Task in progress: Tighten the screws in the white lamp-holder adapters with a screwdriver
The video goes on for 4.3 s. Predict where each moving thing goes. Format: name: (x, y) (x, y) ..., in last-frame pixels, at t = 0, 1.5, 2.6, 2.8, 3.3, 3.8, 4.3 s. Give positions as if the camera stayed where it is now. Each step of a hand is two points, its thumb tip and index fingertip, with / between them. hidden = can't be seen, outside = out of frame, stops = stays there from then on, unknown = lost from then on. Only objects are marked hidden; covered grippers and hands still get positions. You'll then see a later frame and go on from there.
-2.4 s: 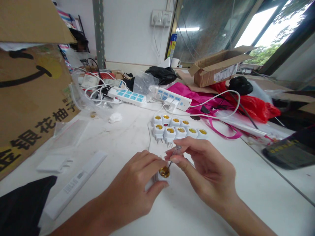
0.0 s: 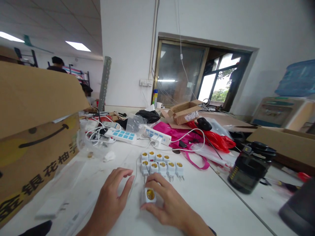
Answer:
white lamp-holder adapter: (150, 195) (174, 158) stops
white lamp-holder adapter: (180, 168) (180, 168) (180, 168) (180, 168) (178, 168) (181, 164) (153, 191)
left hand: (131, 177)/(132, 175) (136, 186)/(140, 183) outside outside outside (142, 230)/(152, 230) outside
right hand: (143, 208)/(145, 191) (171, 161)/(173, 155) (177, 170)/(178, 163) (177, 170)/(178, 163) (179, 168)/(181, 165) (180, 165)/(183, 160) (155, 195)/(154, 185)

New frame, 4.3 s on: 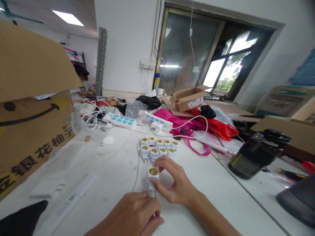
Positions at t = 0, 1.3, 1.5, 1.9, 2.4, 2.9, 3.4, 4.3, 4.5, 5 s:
white lamp-holder adapter: (153, 175) (143, 188) (139, 204) (135, 199) (143, 192) (139, 193) (142, 199) (143, 203) stops
thin clear-handled tester screwdriver: hidden hidden (136, 180) (141, 178) (167, 161) (164, 162) (161, 163) (154, 170) stops
black and yellow screwdriver: hidden (126, 227) (127, 223) (140, 194) (172, 152) (164, 160) (170, 173) (160, 182) stops
left hand: (156, 218)/(154, 220) (126, 172)/(128, 204) (124, 167)/(126, 196) (130, 166)/(133, 169) (153, 191)/(150, 184) (148, 208)/(147, 188) (150, 213)/(150, 194) (151, 220)/(154, 196) stops
right hand: (154, 179)/(154, 169) (140, 204)/(141, 176) (126, 230)/(132, 194) (142, 199)/(138, 194) (176, 147)/(175, 151) (166, 154)/(166, 156) (171, 162)/(169, 166) (157, 172)/(158, 175) stops

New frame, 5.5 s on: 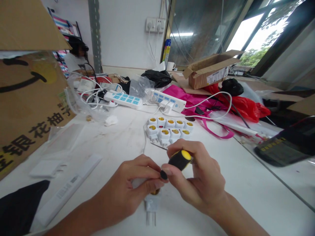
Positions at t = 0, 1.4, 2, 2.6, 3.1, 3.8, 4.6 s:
white lamp-holder adapter: (153, 194) (154, 194) (151, 181) (152, 183) (156, 188) (156, 199) (155, 205)
thin clear-handled tester screwdriver: (165, 149) (165, 153) (178, 163) (172, 156) (188, 160) (205, 165) (197, 180)
black and yellow screwdriver: (173, 165) (165, 171) (165, 167) (166, 166) (155, 155) (150, 157) (158, 162)
left hand: (163, 181)/(165, 196) (164, 184)/(158, 192) (166, 207)/(164, 174) (154, 194)/(162, 177) (155, 194)/(159, 186) (163, 178)/(167, 176) (168, 186)/(167, 187)
right hand: (164, 163)/(171, 153) (154, 184)/(157, 153) (162, 174)/(168, 152) (165, 170)/(166, 149) (143, 176)/(150, 152) (209, 163)/(204, 153) (200, 186)/(192, 174)

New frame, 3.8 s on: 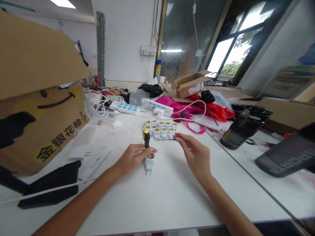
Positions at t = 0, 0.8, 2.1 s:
white lamp-holder adapter: (150, 159) (150, 161) (156, 163)
thin clear-handled tester screwdriver: (173, 139) (175, 154) (174, 157)
black and yellow screwdriver: (147, 140) (151, 142) (157, 140)
left hand: (154, 149)/(157, 152) (156, 152)/(157, 157) (157, 168)/(159, 156)
right hand: (177, 139)/(175, 136) (177, 158)/(174, 153) (150, 144)/(158, 147)

